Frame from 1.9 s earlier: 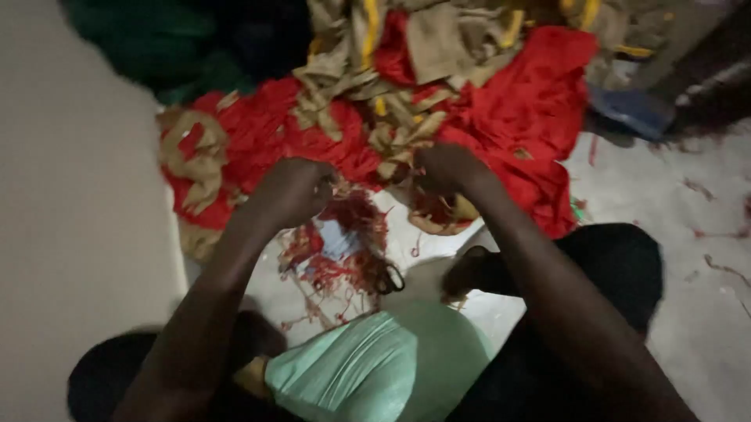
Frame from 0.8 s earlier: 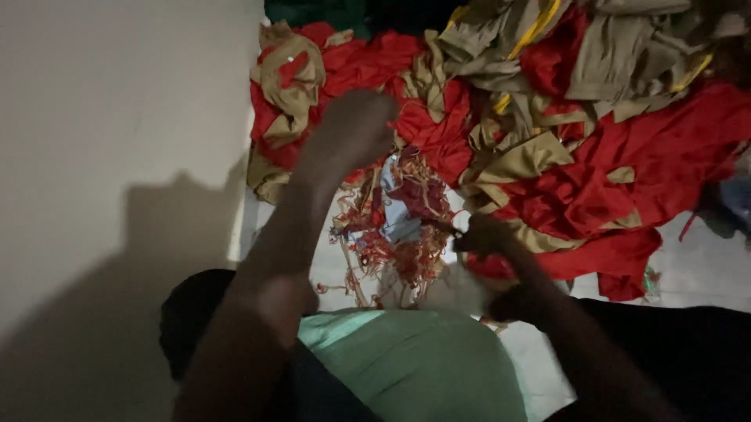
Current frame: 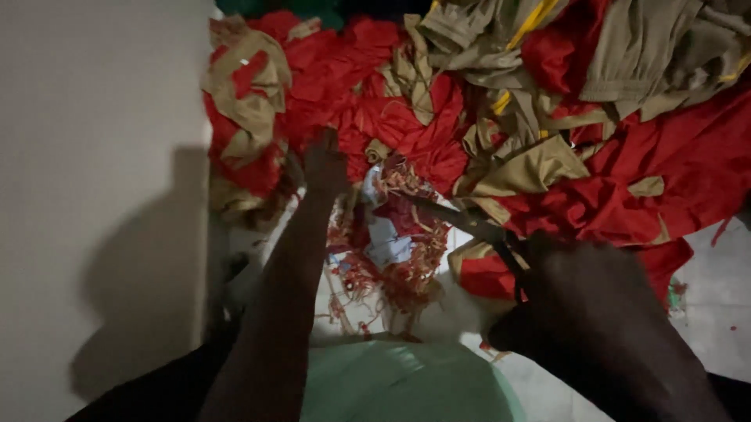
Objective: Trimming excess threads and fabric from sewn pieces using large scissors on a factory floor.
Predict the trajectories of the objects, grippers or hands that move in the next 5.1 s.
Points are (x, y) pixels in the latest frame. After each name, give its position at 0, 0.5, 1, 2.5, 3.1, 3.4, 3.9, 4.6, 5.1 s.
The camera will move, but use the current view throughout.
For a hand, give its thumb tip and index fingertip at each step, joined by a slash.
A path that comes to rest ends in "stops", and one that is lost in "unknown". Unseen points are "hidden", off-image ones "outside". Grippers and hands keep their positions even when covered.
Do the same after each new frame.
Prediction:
large tailor's scissors: (481, 230) (500, 204) (591, 217) (725, 210) (634, 262) (536, 282) (512, 262) (523, 262) (542, 274)
red sewn piece with tan trim: (370, 131) (376, 151) (412, 199) (471, 249) (435, 197) (404, 177) (407, 172) (409, 174) (401, 177)
left hand: (347, 172)/(338, 162) (374, 162)/(380, 152) (456, 218)/(457, 137) (514, 266)/(500, 245) (414, 212)/(414, 107) (338, 149)/(340, 62) (362, 139)/(336, 55) (360, 138)/(341, 55) (331, 99)/(342, 78)
right hand: (527, 299)/(534, 261) (516, 263)/(533, 234) (470, 264)/(505, 206) (525, 212)/(539, 200) (551, 228)/(581, 203) (540, 257)/(571, 227) (528, 262)/(554, 234) (529, 262)/(553, 237) (542, 271)/(573, 244)

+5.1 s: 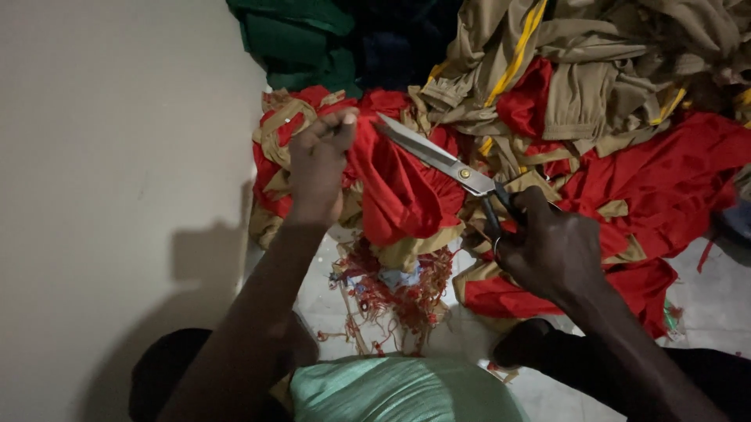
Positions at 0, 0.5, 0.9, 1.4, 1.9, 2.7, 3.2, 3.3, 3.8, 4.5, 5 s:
large tailor's scissors: (465, 173) (454, 178) (491, 144) (501, 136) (517, 144) (462, 168) (455, 172) (456, 172) (455, 177) (467, 172) (466, 179)
red sewn piece with tan trim: (399, 191) (403, 196) (408, 203) (447, 247) (463, 244) (397, 216) (373, 201) (378, 203) (381, 204) (394, 193) (389, 193)
left hand: (354, 115)/(359, 108) (356, 119)/(361, 112) (390, 126)/(397, 119) (442, 188)/(453, 175) (445, 206)/(449, 200) (372, 144)/(383, 148) (331, 117)/(348, 137) (343, 120)/(348, 153) (338, 117)/(362, 137) (356, 153)/(363, 118) (346, 147)/(348, 112)
right hand: (501, 235)/(517, 211) (494, 242)/(508, 214) (497, 221)/(511, 198) (486, 201)/(489, 190) (498, 186)/(500, 178) (497, 222)/(513, 201) (496, 225)/(510, 201) (492, 222)/(510, 206) (473, 235)/(509, 216) (489, 227)/(515, 211) (505, 228)/(520, 207)

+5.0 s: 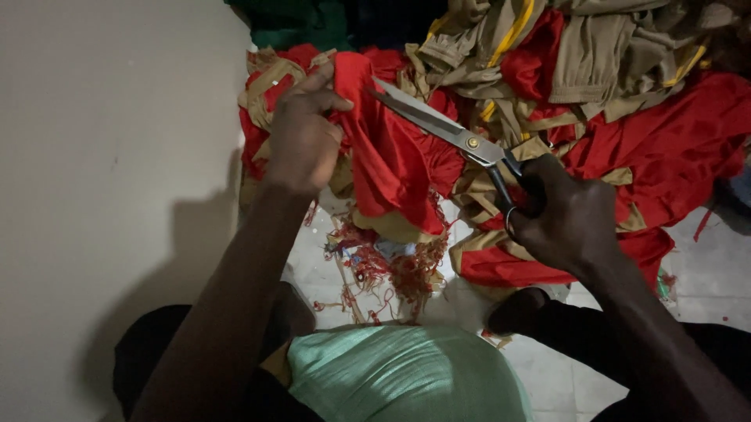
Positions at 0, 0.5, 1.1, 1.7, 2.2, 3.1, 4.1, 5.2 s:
large tailor's scissors: (472, 143) (459, 150) (472, 132) (521, 185) (491, 207) (497, 320) (476, 290) (494, 292)
red sewn piece with tan trim: (387, 158) (390, 161) (410, 182) (435, 268) (420, 316) (420, 275) (424, 249) (430, 242)
left hand: (340, 106)/(342, 64) (346, 103)/(350, 78) (389, 137)/(394, 93) (365, 240)/(366, 234) (479, 351)/(471, 339) (413, 298)/(400, 234) (416, 221)/(394, 180) (422, 238)/(414, 201)
right hand: (512, 198)/(530, 175) (474, 205)/(509, 185) (492, 206)/(507, 184) (507, 235)/(503, 239) (476, 279)/(487, 268) (488, 404)/(516, 414) (465, 363)/(501, 374) (479, 353)/(504, 376)

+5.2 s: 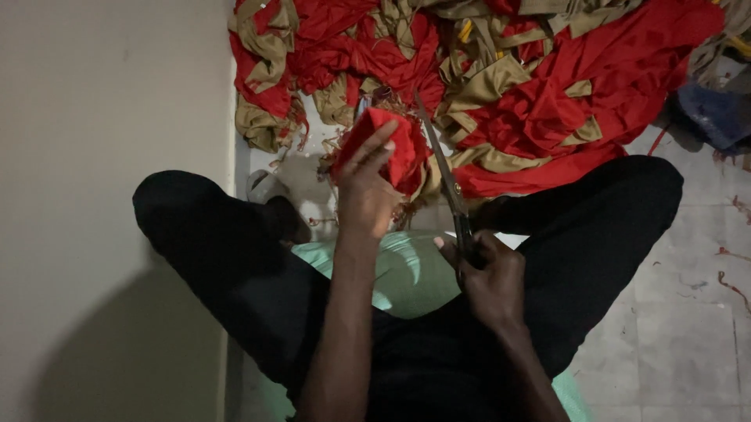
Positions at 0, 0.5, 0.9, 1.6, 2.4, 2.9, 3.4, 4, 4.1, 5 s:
large tailor's scissors: (453, 197) (463, 175) (540, 78) (570, 123) (474, 190) (451, 237) (457, 236) (461, 227) (455, 237) (451, 233)
red sewn piece with tan trim: (397, 152) (412, 160) (425, 177) (438, 198) (421, 199) (402, 190) (401, 190) (410, 193) (405, 191) (413, 187)
left hand: (388, 146)/(384, 116) (416, 161)/(400, 111) (381, 154)/(382, 129) (369, 148)/(378, 147) (359, 156)/(374, 162) (347, 154)/(359, 155) (348, 153)/(359, 154) (361, 156)/(370, 157) (355, 157)/(366, 156) (375, 168)/(367, 154)
right hand: (438, 248)/(459, 265) (440, 234)/(457, 241) (492, 152)/(504, 147) (524, 190)/(525, 193) (469, 250)/(490, 243) (465, 307)/(480, 287) (457, 292)/(484, 284) (462, 289)/(480, 273) (455, 295)/(478, 289) (444, 286)/(456, 302)

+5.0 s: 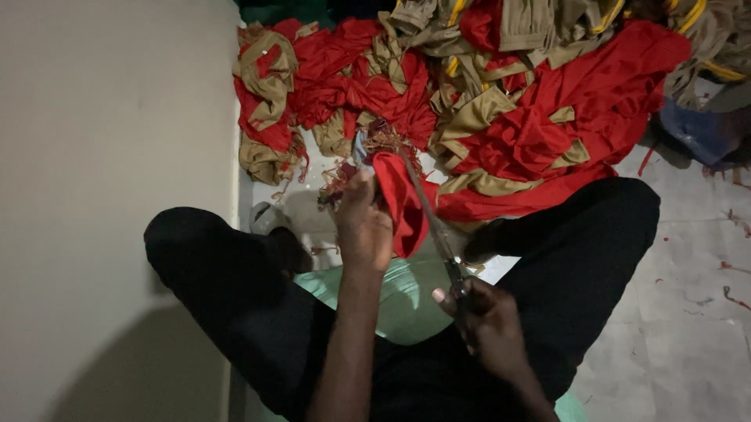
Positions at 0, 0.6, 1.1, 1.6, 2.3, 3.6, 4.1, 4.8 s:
large tailor's scissors: (444, 246) (510, 183) (476, 181) (465, 157) (484, 163) (419, 270) (426, 253) (454, 214)
red sewn piece with tan trim: (405, 205) (419, 192) (446, 104) (444, 135) (412, 187) (372, 190) (381, 196) (400, 211)
left hand: (368, 189)/(361, 177) (407, 126)/(393, 120) outside (435, 228)/(416, 210) (407, 223)/(400, 228) (349, 184)/(354, 185) (361, 187)/(370, 186) (383, 192)/(385, 192)
right hand: (441, 298)/(453, 313) (487, 252)/(490, 242) (449, 188)/(443, 170) (446, 181)/(450, 177) (461, 188)/(451, 188) (415, 341)/(441, 326) (413, 319)/(445, 314) (440, 273)/(457, 274)

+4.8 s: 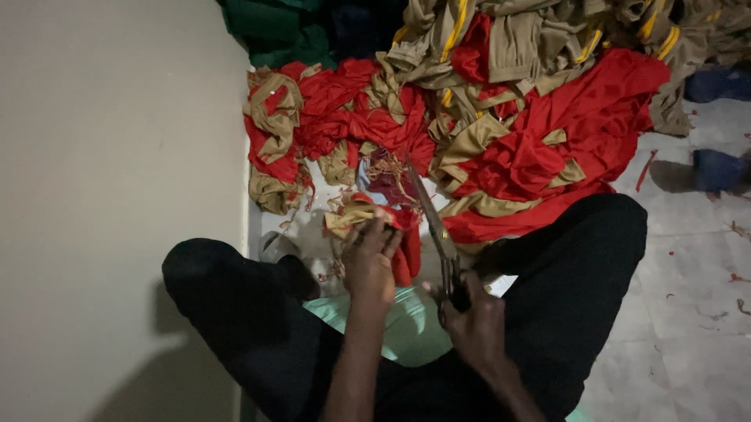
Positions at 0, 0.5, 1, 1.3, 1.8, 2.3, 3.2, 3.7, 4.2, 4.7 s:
large tailor's scissors: (444, 238) (459, 179) (439, 193) (436, 191) (436, 194) (432, 285) (439, 271) (432, 277) (431, 278) (446, 275)
red sewn piece with tan trim: (393, 237) (423, 246) (419, 250) (415, 247) (417, 245) (400, 236) (396, 247) stops
left hand: (376, 220)/(378, 220) (375, 226)/(371, 227) (408, 221)/(398, 230) (394, 215)/(389, 222) (388, 210)/(384, 193) (353, 215)/(340, 193) (362, 221)/(355, 200) (361, 222)/(353, 202) (360, 225)/(346, 199) (382, 242)/(364, 199)
right hand: (433, 295)/(450, 295) (454, 240)/(458, 230) (447, 250)/(454, 243) (451, 247)/(457, 237) (457, 255)/(464, 240) (442, 338)/(462, 328) (440, 322)/(463, 312) (429, 329)/(454, 328) (432, 331)/(465, 296) (436, 317)/(451, 323)

